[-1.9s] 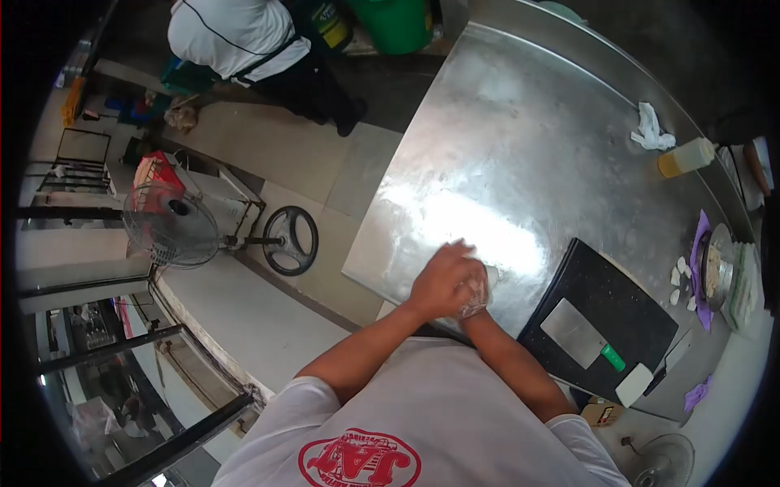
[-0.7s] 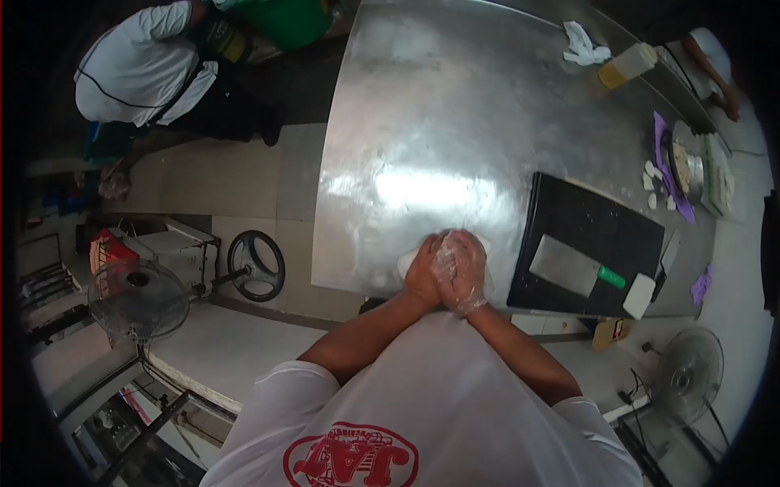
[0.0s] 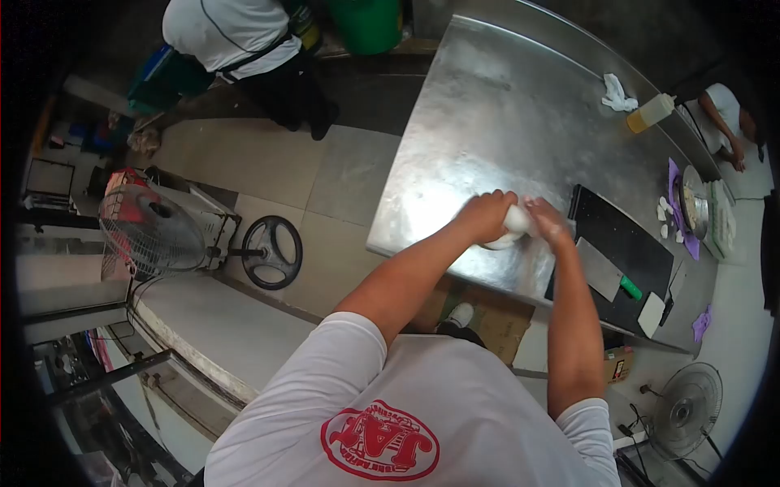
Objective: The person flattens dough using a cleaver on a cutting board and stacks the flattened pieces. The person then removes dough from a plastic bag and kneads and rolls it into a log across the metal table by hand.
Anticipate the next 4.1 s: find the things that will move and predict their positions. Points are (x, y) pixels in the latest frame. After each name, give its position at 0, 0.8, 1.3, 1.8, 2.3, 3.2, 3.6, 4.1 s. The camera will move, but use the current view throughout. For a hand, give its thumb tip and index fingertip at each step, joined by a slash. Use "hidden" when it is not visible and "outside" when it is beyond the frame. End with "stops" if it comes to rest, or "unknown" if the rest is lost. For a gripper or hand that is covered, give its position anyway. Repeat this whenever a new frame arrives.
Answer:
white dough lump: (507, 226) (479, 207) (489, 214) (491, 227) (492, 181) (476, 219) (497, 206) (517, 217)
clear plastic bag: (545, 224) (497, 228) (502, 205) (514, 236) (518, 165) (492, 231) (514, 198) (537, 244)
left hand: (506, 225)/(509, 202) (505, 218)/(509, 207) (525, 178)/(510, 176) (505, 242)/(505, 221) (515, 174)/(509, 155) (493, 232)/(503, 213) (522, 190)/(521, 175) (514, 219)/(512, 198)
right hand: (525, 194)/(526, 208) (463, 209)/(476, 197) (481, 189)/(491, 176) (493, 230)/(512, 210) (497, 152)/(512, 142) (465, 211)/(477, 201) (486, 180)/(491, 175) (511, 225)/(511, 214)

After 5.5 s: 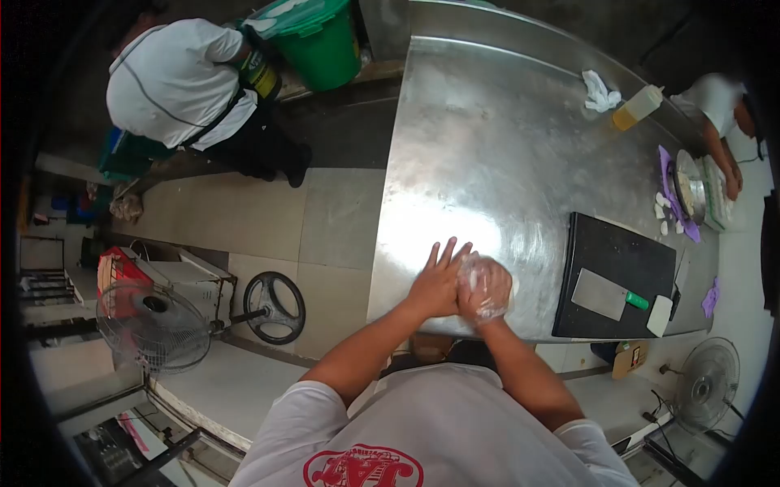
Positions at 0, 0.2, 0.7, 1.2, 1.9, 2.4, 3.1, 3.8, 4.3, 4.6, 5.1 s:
white dough lump: (475, 297) (488, 275) (501, 277) (493, 244) (506, 277) (486, 260) (494, 267) (490, 223) (476, 295) (492, 262) (506, 267)
clear plastic bag: (483, 289) (497, 253) (515, 264) (519, 246) (544, 261) (500, 240) (518, 277) (526, 209) (493, 293) (515, 240) (530, 250)
left hand: (471, 300)/(474, 255) (484, 273)/(485, 222) (509, 277)/(503, 254) (515, 238)/(514, 219) (501, 285)/(508, 250) (484, 254)/(485, 202) (505, 282)/(504, 260) (513, 216)/(507, 179) (476, 302)/(483, 269) (494, 257)/(499, 217) (521, 268)/(513, 238)
right hand: (463, 277)/(477, 258) (472, 245)/(484, 229) (494, 246)/(502, 246) (496, 247)/(513, 223) (516, 233)/(514, 247) (477, 227)/(487, 222) (495, 266)/(510, 244) (506, 182)/(513, 181) (473, 274)/(489, 261) (495, 224)/(505, 214) (515, 226)/(508, 226)

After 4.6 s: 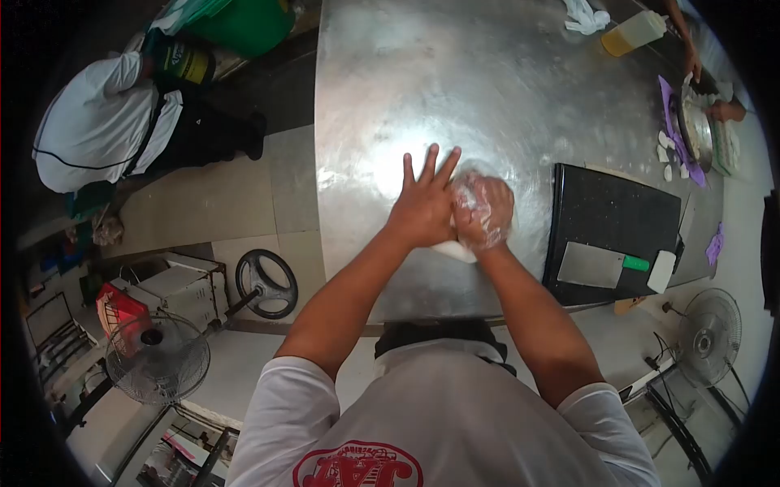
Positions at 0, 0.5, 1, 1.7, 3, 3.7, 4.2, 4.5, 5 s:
white dough lump: (456, 240) (472, 247) (450, 208) (477, 248) (461, 237) (457, 195) (432, 263) (451, 219) (467, 248)
clear plastic bag: (481, 211) (502, 223) (491, 198) (522, 233) (500, 251) (501, 161) (452, 260) (466, 182) (495, 237)
left hand: (459, 231)/(461, 181) (489, 249)/(477, 212) (485, 204)/(483, 178) (468, 261)/(477, 218) (488, 242)/(485, 212) (473, 179)/(469, 145) (430, 264)/(432, 216) (445, 198)/(434, 142) (475, 257)/(463, 226)
right hand: (454, 194)/(467, 178) (478, 199)/(471, 195) (464, 193)/(475, 168) (476, 207)/(485, 216) (473, 249)/(486, 219) (475, 141)/(491, 139) (422, 243)/(443, 223) (432, 166)/(445, 164) (466, 216)/(469, 217)

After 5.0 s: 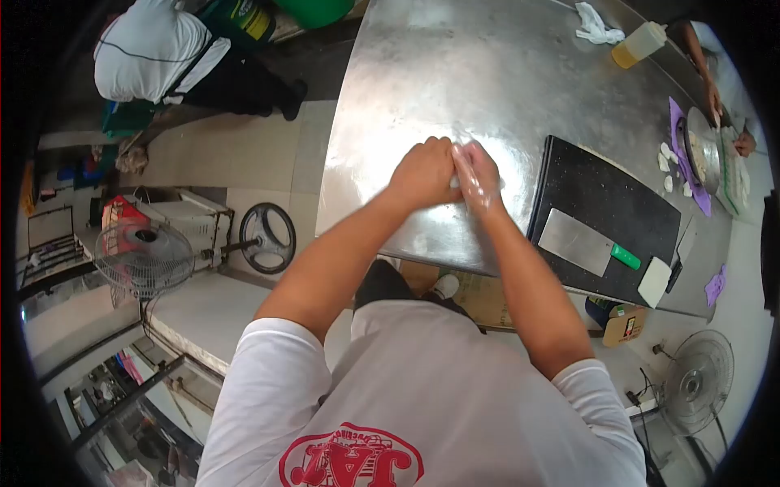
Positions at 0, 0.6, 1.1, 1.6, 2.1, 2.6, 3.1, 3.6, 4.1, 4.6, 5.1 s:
white dough lump: (448, 183) (447, 130) (454, 149) (426, 185) (434, 176) (429, 178) (434, 146) (425, 204) (443, 162) (444, 192) (443, 142)
clear plastic bag: (475, 175) (467, 106) (495, 139) (445, 155) (463, 157) (463, 183) (471, 124) (445, 197) (468, 132) (474, 217) (481, 126)
left hand: (455, 192)/(449, 165) (462, 123)/(457, 89) (442, 163)/(450, 135) (429, 178)/(430, 124) (447, 178)/(441, 143) (457, 190)/(457, 167) (461, 127)/(458, 103) (428, 211)/(445, 178) (446, 146)/(449, 102) (467, 205)/(476, 177) (476, 124)/(476, 94)
right hand: (450, 148)/(455, 155) (443, 97)/(458, 90) (464, 102)/(471, 131) (419, 143)/(433, 135) (438, 136)/(442, 142) (445, 175)/(461, 151) (447, 106)/(461, 98) (422, 170)/(445, 167) (438, 116)/(454, 109) (450, 198)/(463, 181) (453, 116)/(471, 102)

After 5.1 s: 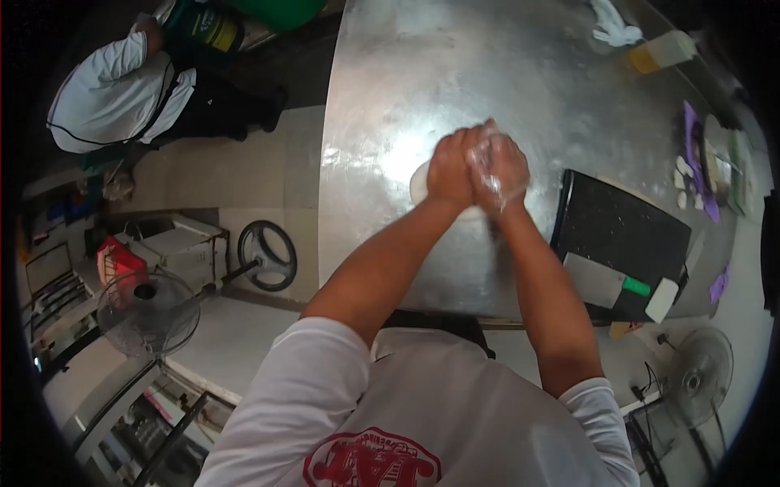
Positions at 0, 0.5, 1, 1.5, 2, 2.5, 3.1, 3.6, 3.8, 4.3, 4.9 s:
white dough lump: (453, 187) (465, 248) (438, 225) (458, 236) (428, 212) (451, 191) (436, 232) (442, 220) (452, 230) (434, 190) (447, 193)
clear plastic bag: (497, 168) (521, 232) (458, 188) (488, 238) (476, 207) (501, 174) (453, 211) (474, 203) (495, 236) (477, 183) (520, 203)
left hand: (491, 163)/(490, 126) (462, 262)/(475, 229) (433, 219)/(434, 160) (462, 253)/(463, 222) (469, 206)/(469, 183) (467, 195)/(463, 154) (428, 224)/(438, 172) (455, 234)/(452, 193) (477, 230)/(472, 211) (470, 177)/(469, 158) (488, 149)/(493, 128)
right hand: (465, 157)/(484, 135) (477, 200)/(477, 203) (424, 173)/(439, 150) (459, 222)/(464, 199) (447, 198)/(471, 166) (468, 147)/(486, 146) (419, 195)/(438, 174) (444, 182)/(447, 177) (466, 219)/(475, 193) (445, 171)/(469, 141) (530, 154)/(476, 152)

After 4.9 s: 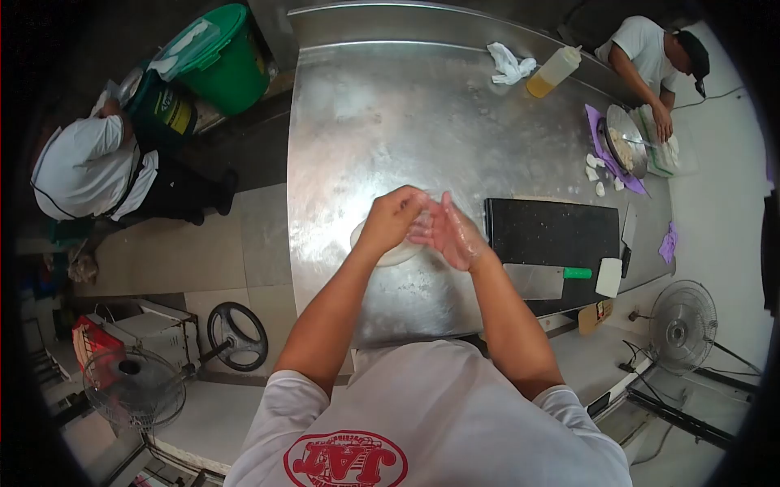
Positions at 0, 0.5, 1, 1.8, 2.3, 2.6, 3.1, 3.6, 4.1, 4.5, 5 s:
white dough lump: (388, 242) (388, 242) (388, 242) (388, 242) (405, 296) (395, 237) (395, 288) (395, 239) (400, 235) (398, 279) (400, 224)
clear plastic bag: (448, 231) (398, 200) (406, 140) (409, 106) stops
squeeze bottle of yellow oil: (553, 72) (553, 72) (533, 70) (423, 80) stops
left hand: (414, 196)/(416, 181) (380, 176)/(378, 172) (394, 123)/(375, 115) (349, 179)/(353, 177) (280, 289)/(288, 305) (250, 304)/(255, 308) (436, 325)/(443, 313) (411, 206)/(405, 195) (404, 204)/(393, 185) (406, 291)/(403, 261) (392, 200)/(385, 172)
right hand: (445, 192)/(407, 201) (511, 126)/(524, 125) (514, 79)/(529, 76) (375, 168)/(377, 148) (379, 312)/(383, 294) (368, 217)/(380, 210) (392, 296)/(404, 269) (389, 239)/(397, 205) (403, 232)/(413, 205) (387, 292)/(395, 257) (378, 188)/(388, 165)

